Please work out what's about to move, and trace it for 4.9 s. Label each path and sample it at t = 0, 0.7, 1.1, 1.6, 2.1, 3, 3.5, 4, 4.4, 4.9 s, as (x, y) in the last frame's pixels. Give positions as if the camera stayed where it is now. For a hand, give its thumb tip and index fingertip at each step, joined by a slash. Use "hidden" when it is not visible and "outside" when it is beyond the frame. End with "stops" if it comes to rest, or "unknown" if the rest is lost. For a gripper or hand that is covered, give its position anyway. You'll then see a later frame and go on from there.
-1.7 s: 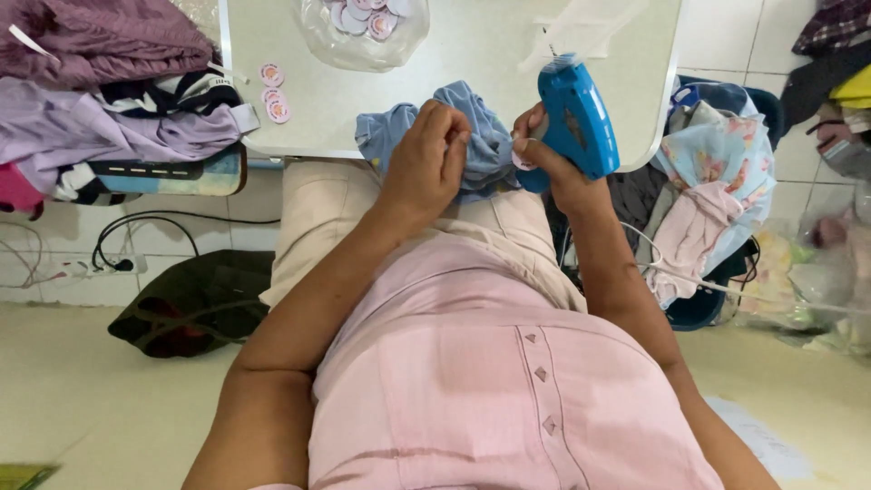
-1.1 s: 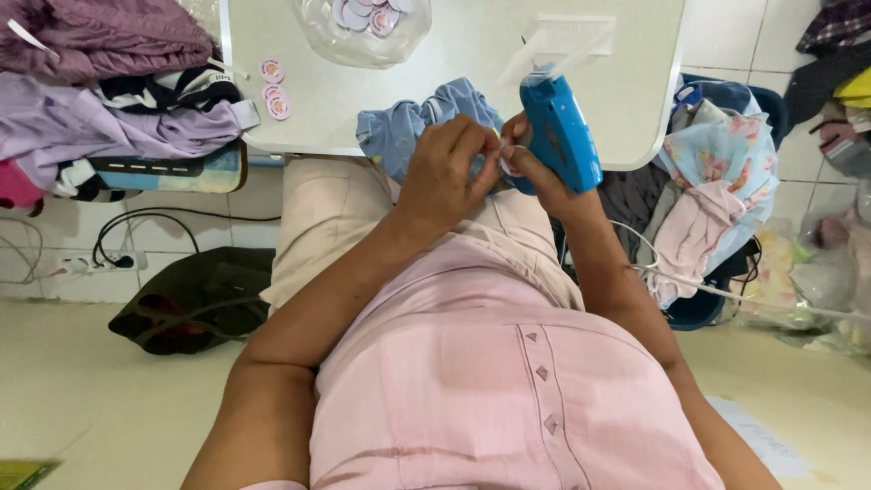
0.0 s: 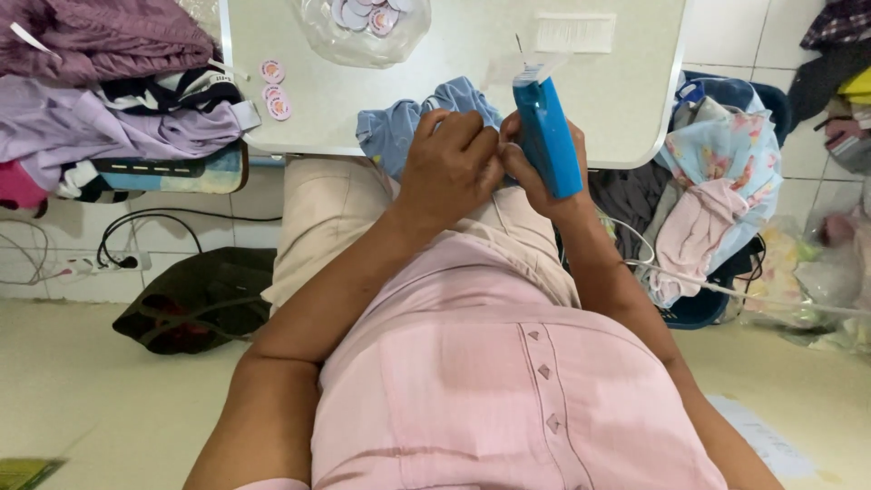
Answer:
blue tagging gun: (547, 133) (565, 120) (562, 125) (557, 133) (553, 132) (559, 124) (564, 126) (565, 121) (563, 118) (555, 103)
round pink paper tag: hidden (512, 161) (510, 161) (506, 160) hidden hidden hidden (478, 134) (501, 143) (475, 125)
clear plastic fastener strip: (528, 65) (556, 33) (551, 41) (541, 61) (538, 61) (540, 41) (548, 41) (547, 35) (552, 31) (509, 52)
left hand: (498, 145)/(489, 149) (502, 154)/(500, 151) (501, 150)/(499, 148) (499, 148)/(494, 146) (504, 158)/(506, 146) (495, 149)/(495, 148) (475, 134)/(474, 140) (465, 123)/(471, 130) (472, 144)/(484, 125) (472, 139)/(477, 145)
right hand: (504, 144)/(506, 137) (499, 145)/(509, 130) (500, 145)/(507, 133) (501, 149)/(508, 137) (508, 146)/(507, 140) (493, 156)/(503, 136) (497, 152)/(507, 136) (502, 152)/(513, 133) (501, 144)/(515, 130) (508, 129)/(521, 114)

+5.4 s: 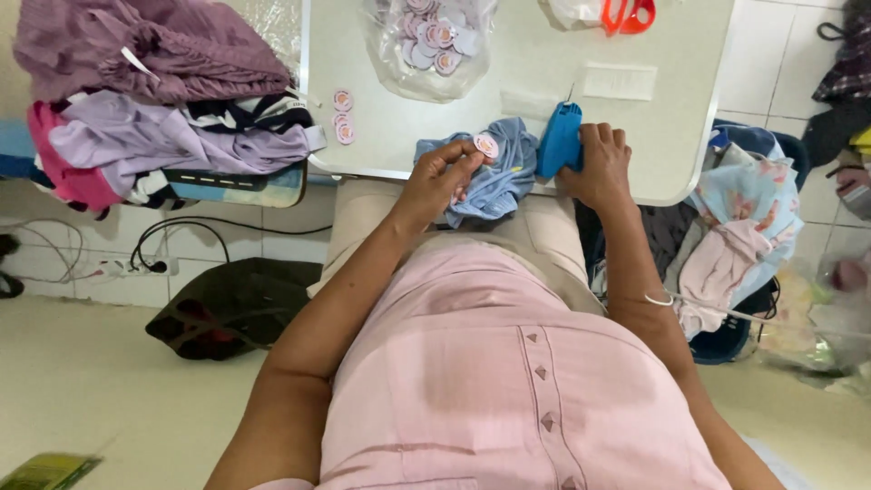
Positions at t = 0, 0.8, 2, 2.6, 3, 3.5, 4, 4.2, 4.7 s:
blue garment with yellow spots: (493, 174) (493, 174) (430, 170) (327, 165) (254, 117) (157, 54) stops
round pink paper tag: (485, 146) (446, 188) hidden hidden (342, 97) (345, 88) (334, 85) (322, 82) (330, 97)
left hand: (478, 155)/(483, 164) (448, 181)/(450, 198) (370, 194)/(393, 198) (270, 200)/(269, 136) unknown
right hand: (565, 176)/(580, 140) (437, 197)/(425, 179) (583, 64)/(596, 66) (505, 90)/(516, 85) (342, 101)/(329, 86) (363, 98)/(341, 78) (400, 152)/(385, 130) (408, 157)/(389, 140) (407, 155)/(392, 152)

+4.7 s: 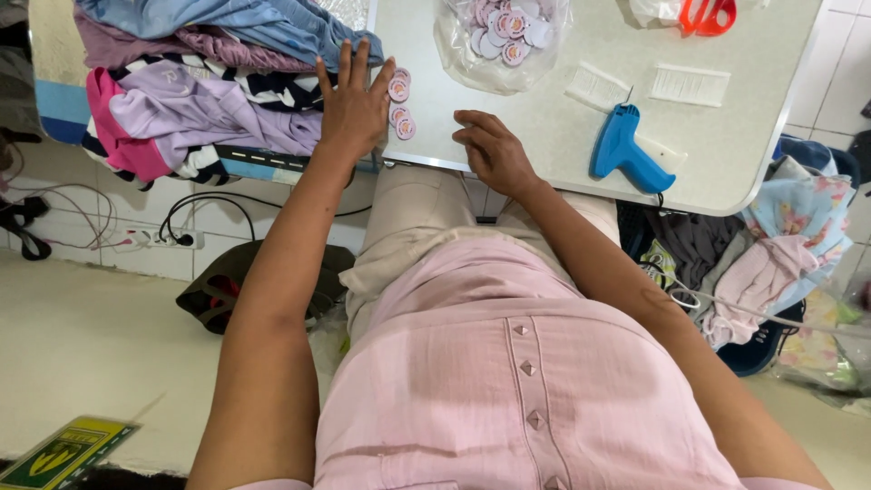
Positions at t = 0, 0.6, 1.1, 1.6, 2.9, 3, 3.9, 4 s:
round pink paper tag: (400, 76) (398, 63) (398, 56) stops
round pink paper tag: (400, 116) (400, 116) (400, 116) (400, 116) (399, 114) (400, 113) (402, 93) (402, 93)
round pink paper tag: (404, 128) (404, 128) (404, 128) (404, 128) (405, 131) (404, 136) (401, 110) (400, 112)
left hand: (387, 95)/(392, 58) (374, 115)/(386, 63) (375, 120)/(405, 74) (368, 91)/(376, 68) (398, 121)/(388, 115) (397, 120)/(384, 101) (390, 122)/(387, 106) (389, 123)/(385, 106)

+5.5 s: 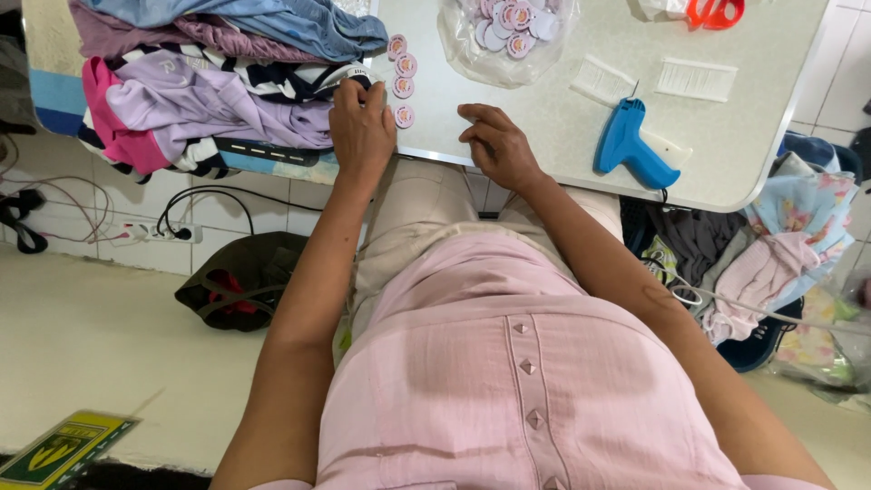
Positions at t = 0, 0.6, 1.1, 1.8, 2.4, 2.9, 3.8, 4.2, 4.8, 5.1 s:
blue tagging gun: (631, 143) (631, 143) (639, 143) (630, 151) (733, 167) (696, 191) (689, 201) (691, 200) (665, 201) (664, 203)
clear plastic fastener strip: (603, 80) (603, 80) (603, 80) (603, 80) (642, 102) (681, 124) (676, 158) (683, 156) (658, 160) (656, 156)
left hand: (388, 109)/(380, 87) (453, 151)/(452, 138) (518, 161)/(520, 145) (562, 138)/(561, 82) (589, 116)/(585, 62) (701, 158)/(690, 134) (694, 179)/(692, 171) (688, 181)/(689, 165) (683, 171)/(677, 172) (683, 170)/(675, 172)
right hand: (476, 137)/(462, 140) (475, 141)/(464, 142) (626, 143)/(628, 128) (639, 177)/(668, 139) (742, 197)/(702, 163) (701, 221)/(667, 190) (655, 209)/(674, 187) (656, 204)/(666, 194) (632, 208)/(647, 197) (635, 210)/(650, 197)

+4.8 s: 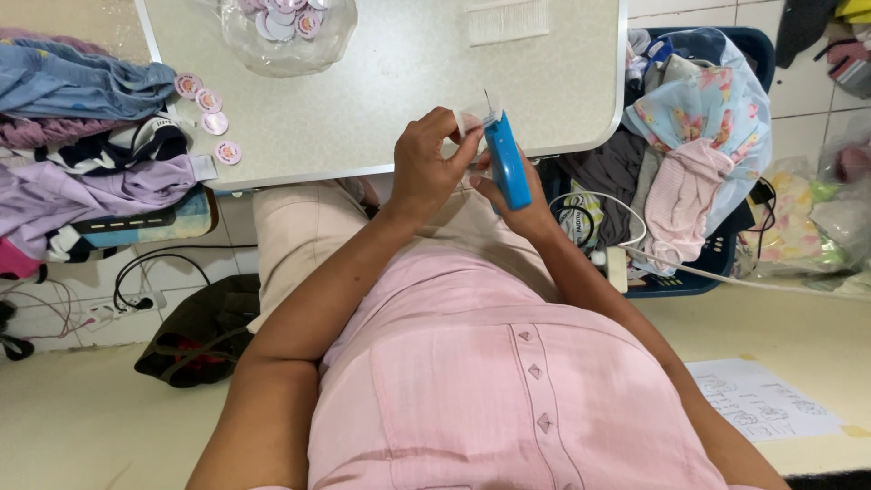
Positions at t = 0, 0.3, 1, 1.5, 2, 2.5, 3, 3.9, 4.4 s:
blue tagging gun: (506, 159) (502, 162) (505, 161) (504, 163) (503, 164) (583, 150) (681, 139) (623, 155) (512, 183)
pale pink garment: (683, 195) (683, 195) (683, 195) (683, 195) (683, 195) (683, 195) (683, 195) (684, 151) (405, 132)
light blue floral garment: (708, 112) (708, 112) (708, 112) (708, 112) (708, 112) (708, 112) (729, 129) (624, 52) (467, 90)
clear plastic fastener strip: (470, 122) (466, 120) (467, 109) (465, 112) (461, 95) (586, 76) (603, 67) (641, 48) (451, 114)
left hand: (478, 132)/(471, 135) (478, 131)/(469, 136) (481, 129)/(471, 117) (476, 123)/(473, 114) (476, 104)/(472, 90) (478, 109)/(472, 87) (521, 153)/(520, 158) (545, 151)/(530, 74) (347, 90)/(335, 78)
right hand: (466, 179)/(482, 161) (466, 181)/(480, 162) (463, 183)/(472, 169) (466, 181)/(473, 167) (469, 180)/(474, 174) (544, 150)/(552, 145) (653, 131)/(680, 140) (572, 165)/(590, 131) (473, 200)/(477, 176)

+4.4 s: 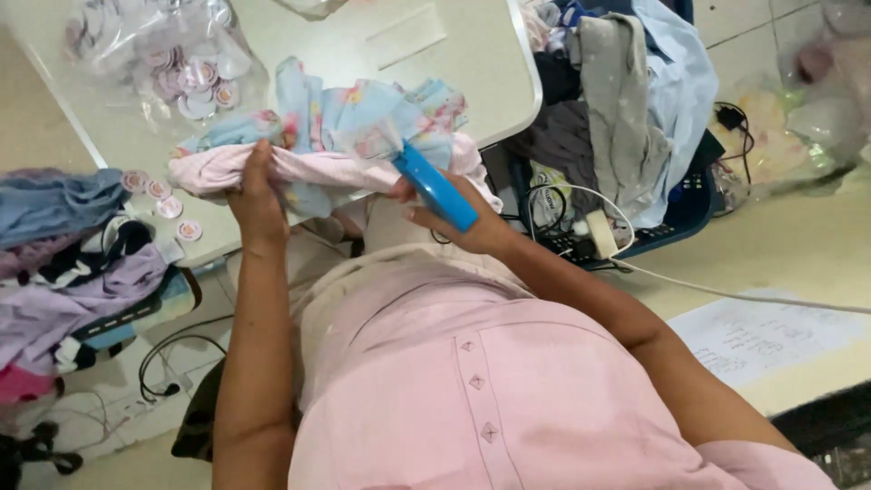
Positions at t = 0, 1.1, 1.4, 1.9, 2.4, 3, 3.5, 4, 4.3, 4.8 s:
blue tagging gun: (435, 188) (485, 114) (422, 113) (459, 125) (477, 93) (487, 106) (428, 127) (436, 134) (430, 138) (429, 141)
pale pink garment: (327, 169) (430, 175) (389, 183) (377, 167) (382, 149) (393, 151) (383, 163) (375, 179) stops
light blue floral garment: (357, 117) (185, 171) stops
clear plastic fastener strip: (370, 139) (462, 35) hidden hidden hidden hidden (373, 82) (372, 101) (365, 108) (368, 91)
left hand: (268, 145)/(258, 137) (413, 198)/(385, 140) (395, 168)/(389, 152) (352, 158)/(338, 156) (338, 170)/(337, 143) (363, 162)/(346, 148) (361, 169)/(362, 164) (332, 158)/(331, 158) stops
right hand: (403, 214)/(400, 191) (445, 147)/(452, 128) (385, 153)/(383, 143) (431, 159)/(434, 149) (436, 116)/(441, 107) (450, 128)/(455, 117) (405, 160)/(402, 150) (417, 166)/(417, 161) (409, 175)/(400, 159) (401, 174)/(386, 150)

